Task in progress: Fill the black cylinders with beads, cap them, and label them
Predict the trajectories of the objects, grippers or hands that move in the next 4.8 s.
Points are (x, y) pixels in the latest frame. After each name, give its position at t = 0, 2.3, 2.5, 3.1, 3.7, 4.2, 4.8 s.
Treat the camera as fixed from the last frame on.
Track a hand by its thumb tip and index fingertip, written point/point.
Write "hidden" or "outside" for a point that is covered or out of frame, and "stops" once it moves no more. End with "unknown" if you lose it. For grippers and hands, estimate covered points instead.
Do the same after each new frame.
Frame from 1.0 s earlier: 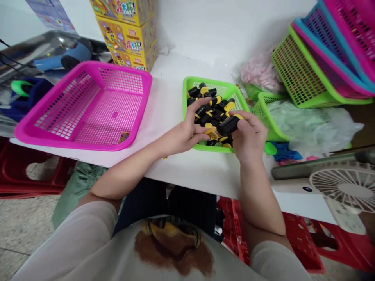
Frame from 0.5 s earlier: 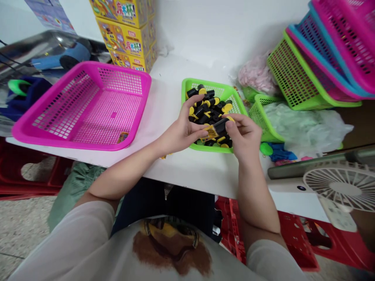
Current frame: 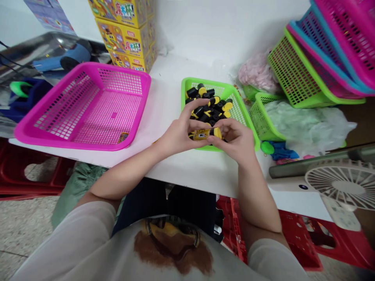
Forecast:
black cylinder with yellow cap: (211, 133) (199, 144) (201, 145) (199, 150) (196, 154) (202, 141) (204, 140)
left hand: (212, 146)/(209, 104) (211, 156)/(211, 122) unknown
right hand: (204, 139)/(213, 130) (192, 156)/(190, 144) (196, 158)/(197, 145) (191, 169)/(192, 147) (186, 171)/(186, 159) (192, 149)/(197, 139) (193, 147)/(198, 134)

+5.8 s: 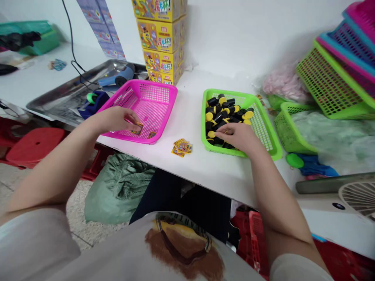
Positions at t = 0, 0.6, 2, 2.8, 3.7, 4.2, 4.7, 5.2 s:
black cylinder with yellow cap: (137, 128) (145, 133) stops
black cylinder with yellow cap: hidden (219, 135) (237, 117) (241, 128) (248, 130) (241, 132) (240, 134) (235, 144)
yellow printed label sleeve: hidden hidden (218, 117) (220, 135) (222, 141) (222, 137) (219, 136) (218, 142)
left hand: (146, 131)/(138, 126) (149, 137)/(147, 133) (220, 118)/(226, 115) (217, 133)/(231, 119) (219, 128)/(226, 118) (225, 128)/(223, 110) (233, 139)/(221, 114) (232, 151)/(222, 115)
right hand: (216, 135)/(217, 135) (213, 139)/(215, 136) (233, 121)/(239, 114) (242, 132)/(243, 116) (254, 129)/(244, 122) (243, 130)/(238, 124) (240, 135)/(238, 128) (233, 150)/(235, 139)

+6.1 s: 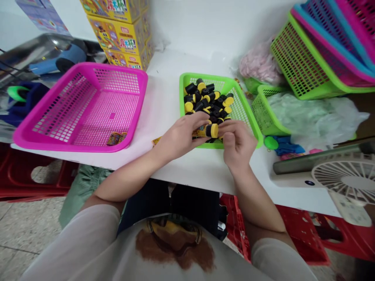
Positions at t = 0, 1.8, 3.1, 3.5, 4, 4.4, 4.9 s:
black cylinder with yellow cap: (208, 131) (201, 143) (197, 157) (190, 153) (95, 132) (98, 135) (102, 139)
right hand: (225, 133)/(216, 137) (191, 155)/(200, 143) (189, 161)/(192, 156) (188, 159)/(193, 152) (198, 134)/(199, 129) (195, 138)/(192, 136) (196, 138)/(193, 136)

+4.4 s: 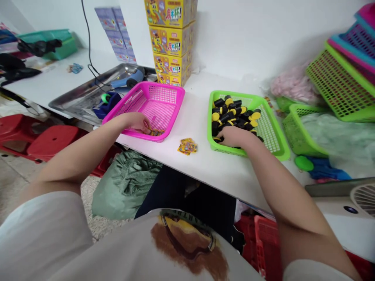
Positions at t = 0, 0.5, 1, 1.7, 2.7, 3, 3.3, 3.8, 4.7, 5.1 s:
black cylinder with yellow cap: hidden (221, 138) (239, 129) (254, 124) (246, 132) (255, 131) (248, 134) (247, 135) (236, 139) (234, 135)
yellow printed label sleeve: hidden hidden (186, 148) (232, 135) (231, 134) (232, 138) (235, 136) (228, 135) (223, 138) (226, 134)
right hand: (218, 145)/(215, 143) (219, 144)/(217, 141) (229, 131)/(237, 130) (253, 128)/(265, 129) (246, 130)/(253, 128) (260, 125)/(262, 125) (253, 126)/(253, 128) (246, 135)/(255, 129) (229, 141)/(237, 133) (231, 139)/(236, 131)

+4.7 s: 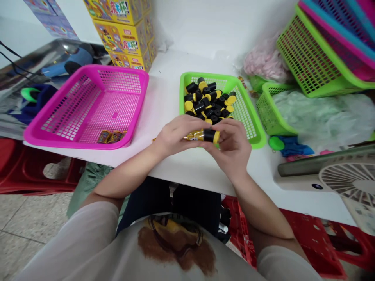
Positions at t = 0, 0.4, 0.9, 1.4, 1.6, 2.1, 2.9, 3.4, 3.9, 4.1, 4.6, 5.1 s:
black cylinder with yellow cap: (210, 136) (207, 131) (208, 132) (210, 134) (209, 140) (210, 140) (208, 134) (212, 139) (203, 132) (204, 136) (197, 144) (195, 153)
left hand: (208, 146)/(211, 125) (206, 140)/(214, 122) (205, 141)/(214, 127) (206, 145)/(214, 126) (205, 145)/(216, 134) (205, 145)/(216, 135) (206, 146)/(210, 126) (207, 148)/(212, 130) (209, 139)/(192, 108) (214, 143)/(193, 112) (213, 159)/(208, 129) (211, 179)/(220, 147)
right hand: (201, 140)/(210, 128) (204, 135)/(209, 124) (205, 137)/(208, 124) (207, 137)/(209, 126) (210, 134)/(206, 131) (212, 135)/(207, 132) (205, 140)/(212, 128) (201, 138)/(211, 130) (195, 142)/(205, 123) (199, 142)/(202, 125) (190, 155)/(194, 139) (183, 171)/(188, 157)

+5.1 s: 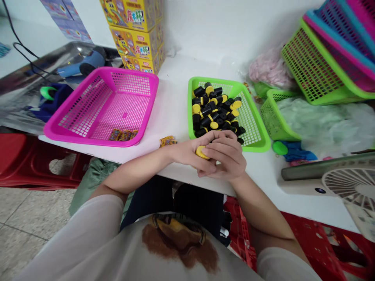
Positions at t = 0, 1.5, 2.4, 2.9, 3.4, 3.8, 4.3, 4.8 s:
black cylinder with yellow cap: (204, 153) (210, 163) (117, 132) (106, 132) (108, 134) stops
black cylinder with yellow cap: hidden hidden hidden hidden (206, 134) (233, 117) (230, 128) (239, 127)
yellow printed label sleeve: hidden hidden hidden hidden hidden (168, 145) (194, 144) (216, 147)
left hand: (220, 178)/(228, 148) (229, 176)/(217, 143) (131, 132)/(127, 131) (116, 135)/(112, 132) (166, 153)/(173, 147) (168, 153)/(174, 151) (202, 145)/(200, 142) (222, 150)/(226, 124)
right hand: (190, 171)/(195, 157) (208, 168)/(204, 160) (213, 138)/(212, 131) (206, 133)/(205, 127) (205, 139)/(199, 135) (218, 126)/(225, 111) (229, 127)/(226, 122) (238, 131)/(242, 114)

